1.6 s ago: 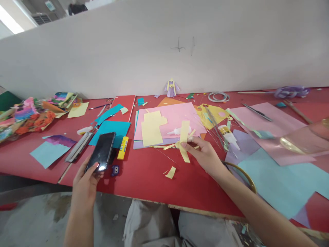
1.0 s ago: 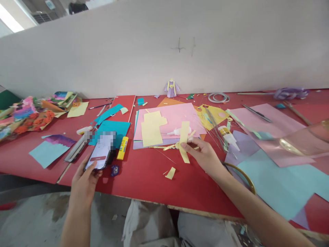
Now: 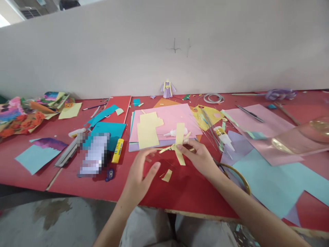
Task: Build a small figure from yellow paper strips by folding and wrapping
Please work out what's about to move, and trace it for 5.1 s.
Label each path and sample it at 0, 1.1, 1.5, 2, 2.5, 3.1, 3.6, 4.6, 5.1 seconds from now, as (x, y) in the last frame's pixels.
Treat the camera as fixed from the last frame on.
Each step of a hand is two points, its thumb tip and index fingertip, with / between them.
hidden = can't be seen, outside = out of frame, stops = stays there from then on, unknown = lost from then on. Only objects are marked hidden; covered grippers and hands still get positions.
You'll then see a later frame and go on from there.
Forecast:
wide yellow paper strip: (179, 143) (204, 129) (197, 131) (190, 134) (189, 136) (190, 134) (190, 136) (186, 137) (182, 137)
yellow paper stick figure: (170, 148) (171, 138) (173, 140) (176, 146) (180, 149) (176, 147) (176, 147) (177, 150) (175, 147)
left hand: (155, 163)/(155, 151) (167, 136)/(168, 133) (168, 138)/(169, 136) (173, 144)/(177, 142) (178, 146)/(179, 144) (177, 147)/(177, 146) (178, 146)/(178, 149) (180, 153)/(178, 152) (179, 151)/(177, 149)
right hand: (178, 145)/(179, 149) (198, 133)/(194, 133) (188, 137)/(187, 141) (183, 141)/(183, 142) (182, 142)/(183, 144) (182, 141)/(181, 143) (180, 145)/(178, 146) (178, 148)/(178, 150) (177, 147)/(176, 139)

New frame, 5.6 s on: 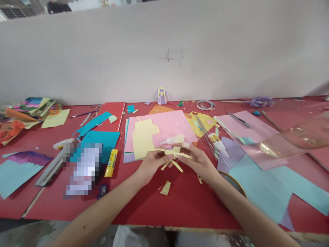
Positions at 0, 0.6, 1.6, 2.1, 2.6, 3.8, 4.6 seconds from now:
wide yellow paper strip: (177, 145) (169, 147) (168, 153) (169, 153) stops
right hand: (177, 155)/(172, 143) (174, 155)/(172, 152) (175, 156)/(174, 155) (174, 156)/(172, 155) (175, 157)/(173, 155) (175, 156)/(171, 152) (176, 155)/(176, 154)

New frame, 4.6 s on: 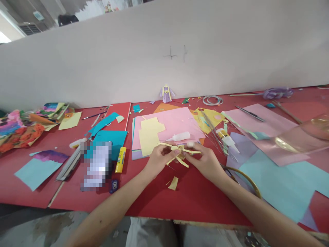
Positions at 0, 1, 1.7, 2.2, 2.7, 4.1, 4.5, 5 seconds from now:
left hand: (180, 149)/(178, 150) (180, 151)/(179, 153) (176, 146)/(183, 156) (183, 155)/(182, 156) (181, 152)/(182, 153) (181, 151)/(182, 155) stops

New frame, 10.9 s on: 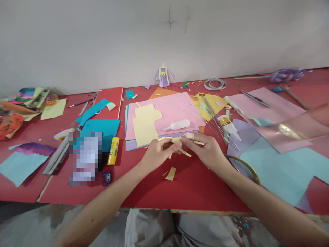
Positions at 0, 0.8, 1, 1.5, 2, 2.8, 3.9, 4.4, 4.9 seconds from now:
left hand: (181, 143)/(177, 151) (178, 139)/(177, 141) (178, 139)/(178, 142) (178, 139)/(177, 141) (176, 138)/(175, 141) (176, 137)/(174, 139) (176, 138)/(175, 140) (176, 138)/(175, 141) (176, 137)/(174, 144)
right hand: (182, 139)/(180, 144) (182, 141)/(183, 148) (183, 141)/(185, 149) (183, 142)/(185, 150) (182, 144)/(191, 154) (181, 145)/(189, 155) (182, 145)/(191, 155) (182, 149)/(185, 153) (182, 150)/(183, 151)

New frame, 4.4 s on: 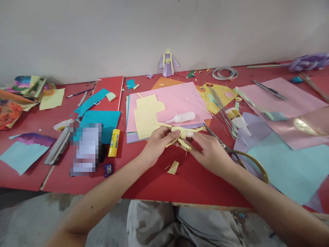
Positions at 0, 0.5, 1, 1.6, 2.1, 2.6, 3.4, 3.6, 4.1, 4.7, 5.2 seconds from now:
right hand: (186, 143)/(189, 147) (186, 143)/(187, 145) (186, 145)/(186, 146) (185, 141)/(186, 145) (185, 141)/(186, 146) (185, 141)/(192, 149) (184, 141)/(182, 146) (183, 142)/(177, 141) stops

